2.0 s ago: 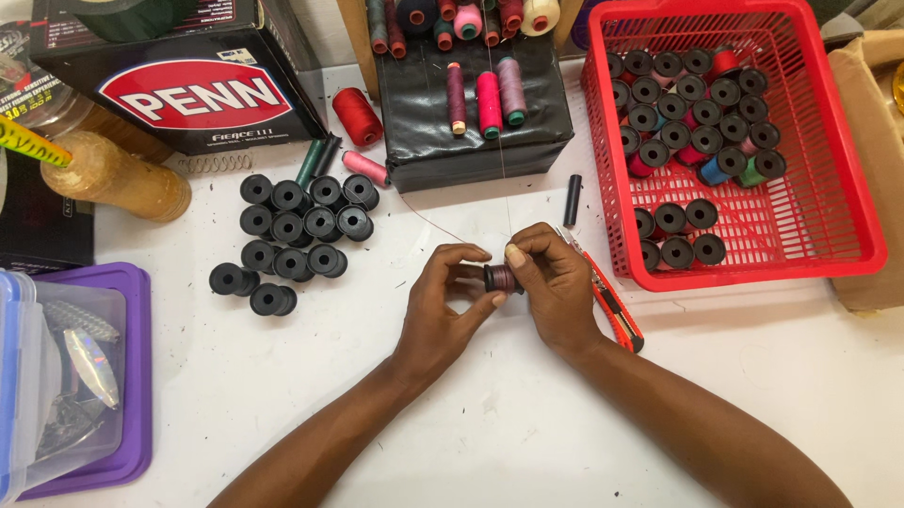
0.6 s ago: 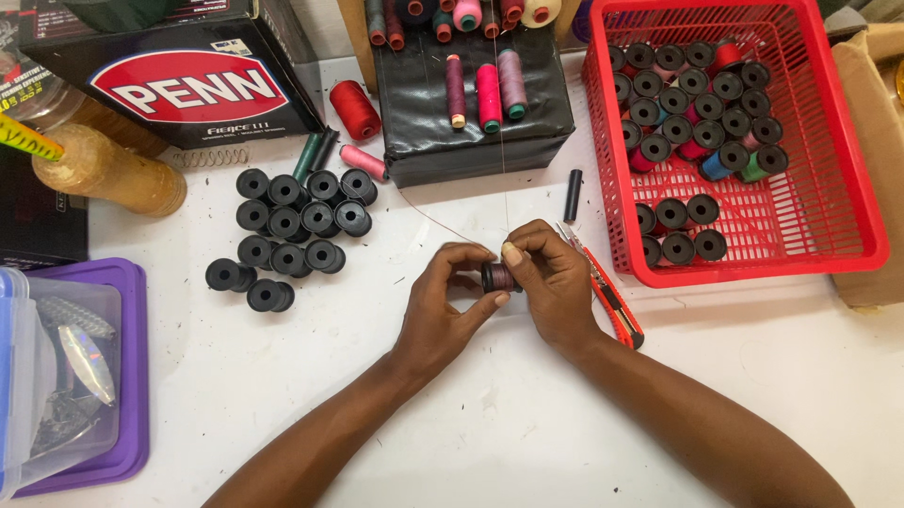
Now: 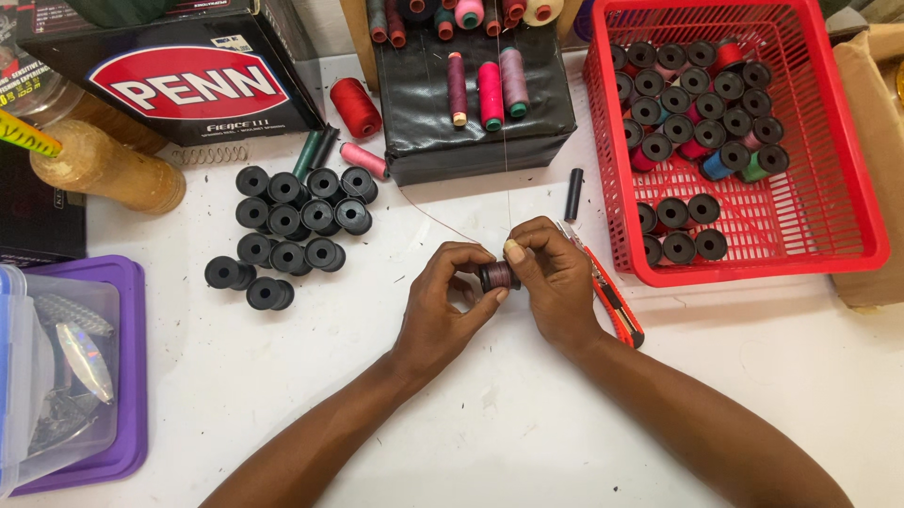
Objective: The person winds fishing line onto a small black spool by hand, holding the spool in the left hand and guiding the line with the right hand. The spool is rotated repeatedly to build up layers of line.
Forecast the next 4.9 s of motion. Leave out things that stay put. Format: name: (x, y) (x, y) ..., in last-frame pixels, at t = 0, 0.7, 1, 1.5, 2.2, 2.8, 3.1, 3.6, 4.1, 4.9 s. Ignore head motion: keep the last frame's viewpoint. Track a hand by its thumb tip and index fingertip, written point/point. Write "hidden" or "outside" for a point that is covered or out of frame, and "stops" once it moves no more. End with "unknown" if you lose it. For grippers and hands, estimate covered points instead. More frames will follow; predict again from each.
left hand: (502, 291)/(484, 260) (500, 292)/(486, 265) (501, 292)/(490, 268) (501, 295)/(497, 279) (504, 295)/(488, 268) (504, 295)/(483, 261) (505, 293)/(489, 268) (501, 295)/(494, 279) (506, 294)/(482, 257) (500, 294)/(492, 276)

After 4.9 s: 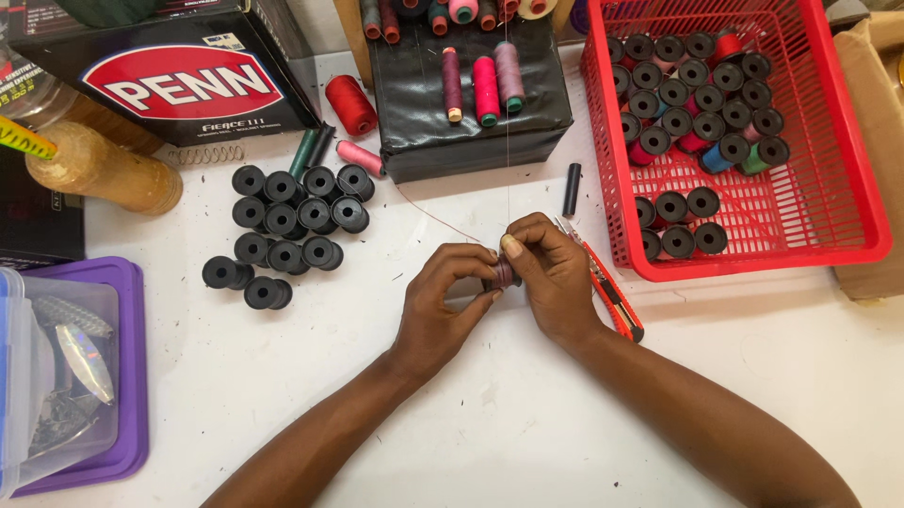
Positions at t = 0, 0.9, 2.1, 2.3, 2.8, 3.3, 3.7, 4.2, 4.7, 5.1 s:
left hand: (498, 290)/(490, 272) (494, 287)/(488, 269) (500, 287)/(482, 258) (499, 287)/(483, 258) (498, 287)/(483, 262) (501, 290)/(482, 255) (501, 290)/(487, 263) (501, 289)/(486, 268) (499, 286)/(484, 261) (501, 292)/(489, 270)

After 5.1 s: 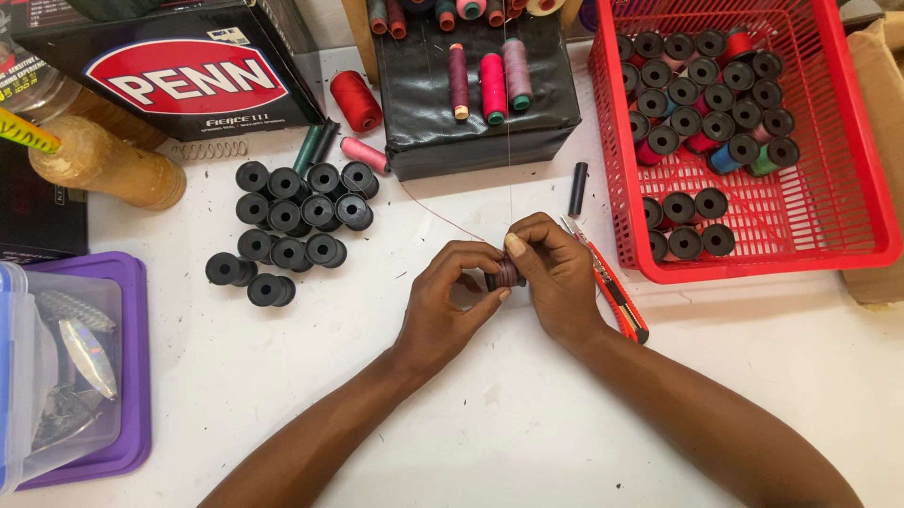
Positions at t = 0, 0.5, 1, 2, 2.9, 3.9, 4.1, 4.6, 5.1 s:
left hand: (505, 292)/(494, 270) (503, 289)/(490, 262) (505, 289)/(494, 275) (505, 285)/(482, 253) (502, 287)/(494, 274) (507, 287)/(488, 261) (506, 283)/(487, 254) (506, 288)/(491, 267) (507, 286)/(483, 253)

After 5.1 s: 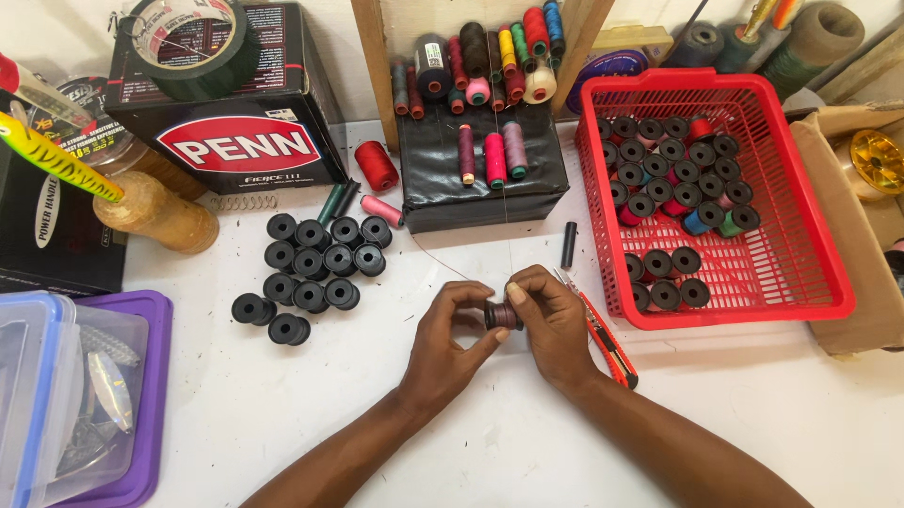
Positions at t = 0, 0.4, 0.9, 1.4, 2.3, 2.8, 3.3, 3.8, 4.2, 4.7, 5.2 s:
left hand: (507, 331)/(486, 300) (505, 329)/(489, 307) (503, 329)/(492, 315) (503, 326)/(487, 306) (505, 332)/(492, 317) (500, 334)/(496, 328) (504, 332)/(491, 305) (509, 331)/(488, 300) (505, 334)/(491, 306) (507, 329)/(488, 301) (507, 333)/(492, 311)

